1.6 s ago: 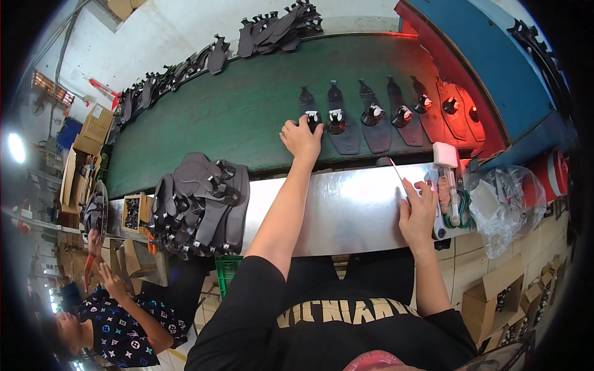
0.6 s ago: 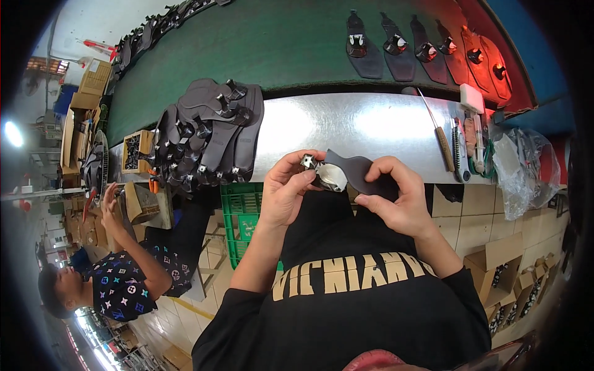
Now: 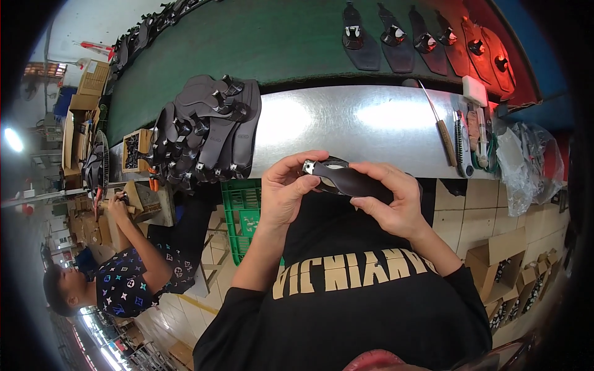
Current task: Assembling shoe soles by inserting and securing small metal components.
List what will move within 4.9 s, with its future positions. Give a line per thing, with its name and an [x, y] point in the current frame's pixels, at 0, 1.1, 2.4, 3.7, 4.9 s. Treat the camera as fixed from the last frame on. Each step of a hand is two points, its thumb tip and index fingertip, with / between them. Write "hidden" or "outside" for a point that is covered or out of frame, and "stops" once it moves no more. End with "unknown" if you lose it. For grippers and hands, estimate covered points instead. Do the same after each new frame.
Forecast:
black shoe sole: [367, 184] [403, 188] [365, 192] [369, 197] [339, 111]
black shoe heel: [325, 173] [336, 188] [329, 180] [327, 200] [308, 176]
wooden-handled metal pick: [440, 123] [440, 123] [440, 123] [440, 123] [345, 191]
left hand: [316, 179]/[315, 155] [315, 197]/[327, 177] [319, 185]/[328, 160] [328, 188]/[333, 186] [302, 148]/[316, 149]
right hand: [357, 202]/[356, 167] [353, 202]/[344, 173] [343, 209]/[346, 195] [348, 197]/[356, 193] [349, 191]/[338, 157]

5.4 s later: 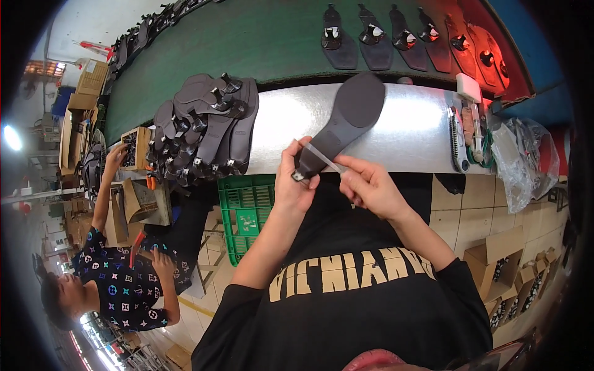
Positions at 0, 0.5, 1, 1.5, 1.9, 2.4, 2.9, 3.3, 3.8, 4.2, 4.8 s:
black shoe sole: [343, 125] [349, 128] [266, 92] [253, 71] hidden hidden hidden hidden hidden hidden hidden
black shoe heel: [303, 168] [293, 173] [297, 175] [268, 153] hidden hidden hidden hidden hidden hidden hidden
black shoe sole: [337, 44] [337, 44] [337, 44] [337, 44] [337, 44] [337, 44] [366, 106] [375, 138] [360, 175] [359, 180] [360, 183]
black shoe heel: [331, 38] [331, 38] [331, 38] [331, 38] [331, 38] [327, 33] [355, 74] [322, 146] [315, 166] [316, 170] [317, 175]
wooden-handled metal pick: [342, 171] [337, 180] [335, 176] [314, 201] [425, 108] [429, 111] [444, 124] stops
left hand: [287, 140]/[308, 145] [248, 152]/[297, 159] [269, 137]/[296, 146] [231, 125]/[255, 123] [133, 160]/[130, 160] [335, 46]/[315, 34] [342, 97]/[337, 84] [306, 151]/[312, 133] [309, 171]/[306, 148] [309, 178]/[308, 152] [309, 183]/[309, 159]
right hand: [344, 175]/[331, 159] [340, 183]/[330, 176] [341, 180]/[343, 180] [318, 205]/[324, 203] [430, 116]/[427, 111] [434, 126]/[432, 109] [413, 115]/[405, 100] [364, 168]/[386, 149] [358, 193]/[355, 160] [359, 197]/[354, 166] [359, 199]/[351, 169]

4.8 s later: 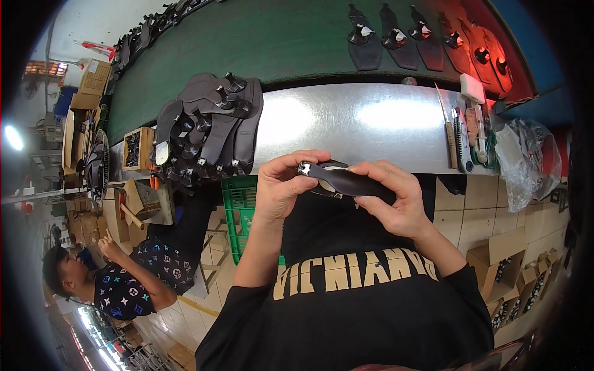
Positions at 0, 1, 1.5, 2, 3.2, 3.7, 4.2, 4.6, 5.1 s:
black shoe sole: [364, 184] [378, 191] [371, 189] [370, 186] [362, 190] [363, 179] [372, 184] [369, 191] [355, 189]
black shoe heel: [321, 176] [334, 182] [334, 178] [336, 174] [333, 174] [331, 170] [331, 182] [330, 189] [322, 182]
left hand: [314, 184]/[313, 160] [315, 193]/[328, 169] [315, 183]/[328, 155] [317, 179]/[330, 150] [322, 179]/[330, 153] [319, 173]/[325, 142] [320, 174]/[336, 167] [329, 182]/[336, 179] [319, 167]/[325, 170]
right hand: [363, 200]/[355, 170] [355, 196]/[349, 172] [357, 185]/[349, 177] [357, 181]/[351, 175] [348, 201]/[348, 186] [348, 196]/[347, 183] [353, 186]/[364, 183] [350, 188]/[357, 182] [355, 171]/[352, 165]

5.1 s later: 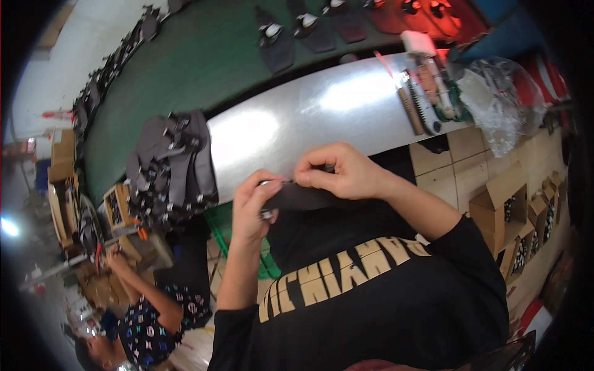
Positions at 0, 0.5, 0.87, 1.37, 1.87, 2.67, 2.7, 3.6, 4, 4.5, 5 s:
black shoe sole: [311, 195] [270, 129] [278, 129] [288, 130] [299, 138] [241, 115] [247, 112] hidden hidden hidden hidden
black shoe heel: [269, 202] [254, 186] [266, 184] [276, 187] [266, 189] [266, 189] [266, 188] hidden hidden hidden hidden
black shoe sole: [274, 43] [274, 43] [274, 43] [274, 43] [274, 43] [274, 43] [274, 43] [274, 43] [274, 43] [314, 133] [304, 186]
black shoe heel: [269, 34] [269, 34] [269, 34] [269, 34] [269, 34] [269, 34] [269, 34] [269, 34] [259, 39] [297, 130] [263, 195]
wooden-handled metal pick: [401, 92] [384, 87] [361, 113] [305, 164] [312, 178] [294, 184] [294, 188] [386, 87] [383, 84] [392, 90] [392, 90]
left hand: [271, 183]/[278, 183] [242, 175]/[250, 162] [250, 162]/[264, 158] [261, 160]/[275, 159] [225, 178]/[265, 171] [228, 165]/[255, 163] [228, 165]/[254, 165] [145, 146]/[140, 137] [265, 47]/[252, 42] [286, 145]/[286, 129] [259, 192]/[249, 168]
right hand: [305, 177]/[301, 171] [383, 94]/[382, 74] [359, 120]/[355, 114] [309, 170]/[294, 154] [303, 174]/[289, 169] [296, 188]/[299, 189] [293, 192]/[297, 194] [390, 91]/[384, 74] [390, 97]/[386, 69] [351, 106]/[317, 88] [314, 199]/[303, 161]

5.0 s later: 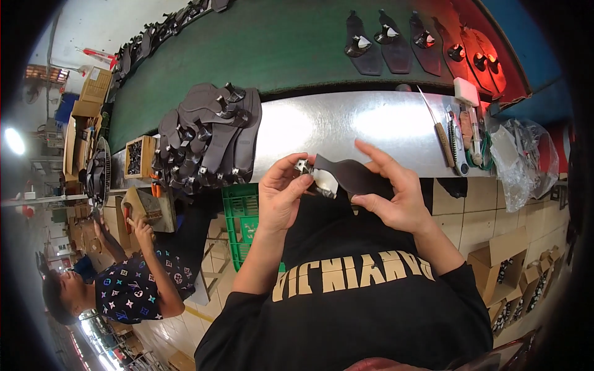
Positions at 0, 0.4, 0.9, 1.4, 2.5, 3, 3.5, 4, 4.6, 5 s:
black shoe sole: [360, 179] [361, 187] [367, 188] [373, 193] [379, 189] [372, 193] [380, 189] [378, 192] [318, 132] [332, 123]
black shoe heel: [317, 178] [318, 178] [322, 179] [327, 186] [330, 181] [332, 182] [327, 189] [326, 198] [289, 179] [307, 179]
wooden-handled metal pick: [437, 126] [437, 126] [437, 126] [437, 126] [437, 126] [437, 126] [437, 126] [437, 126] [435, 126] [366, 163]
left hand: [307, 177]/[303, 153] [308, 183]/[304, 157] [311, 187]/[308, 162] [314, 197]/[314, 174] [321, 190]/[327, 164] [320, 190]/[326, 164] [314, 179]/[319, 153] [334, 191]/[333, 184] [279, 164]/[285, 156] [298, 154]/[308, 154]
right hand: [358, 197]/[360, 159] [356, 204]/[351, 172] [358, 202]/[352, 171] [356, 206]/[347, 176] [352, 198]/[348, 189] [346, 211]/[347, 196] [354, 200]/[354, 185] [348, 198]/[355, 187] [437, 123]/[442, 109] [379, 174]/[367, 152]

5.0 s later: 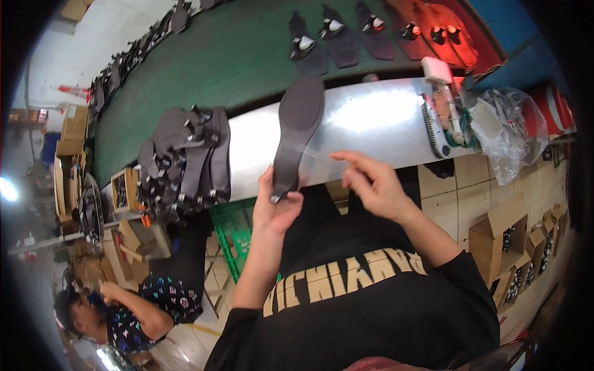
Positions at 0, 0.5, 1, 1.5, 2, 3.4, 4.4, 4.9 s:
black shoe sole: [295, 132] [311, 139] [333, 143] [321, 122] [254, 128] [135, 140] hidden hidden
black shoe heel: [279, 193] [292, 197] [281, 197] [268, 193] [286, 190] [153, 200] hidden hidden
black shoe sole: [306, 48] [306, 48] [306, 48] [306, 48] [306, 48] [306, 48] [283, 44] [354, 145]
black shoe heel: [302, 47] [302, 47] [302, 47] [302, 47] [302, 47] [302, 47] [276, 40] [303, 173]
wooden-handled metal pick: [339, 165] [323, 183] [324, 186] [302, 226] [304, 223] [365, 113] [399, 99] [395, 109]
left hand: [268, 168]/[279, 166] [278, 167]/[294, 170] [245, 178]/[285, 182] [222, 172]/[263, 179] [250, 164]/[275, 163] [139, 177]/[143, 175] [281, 50]/[272, 41] [294, 177]/[295, 158]
right hand: [351, 175]/[335, 155] [328, 189]/[314, 179] [324, 187]/[310, 184] [313, 226]/[308, 224] [314, 220]/[308, 218] [371, 127]/[361, 112] [396, 119]/[391, 104] [336, 166]/[354, 139]

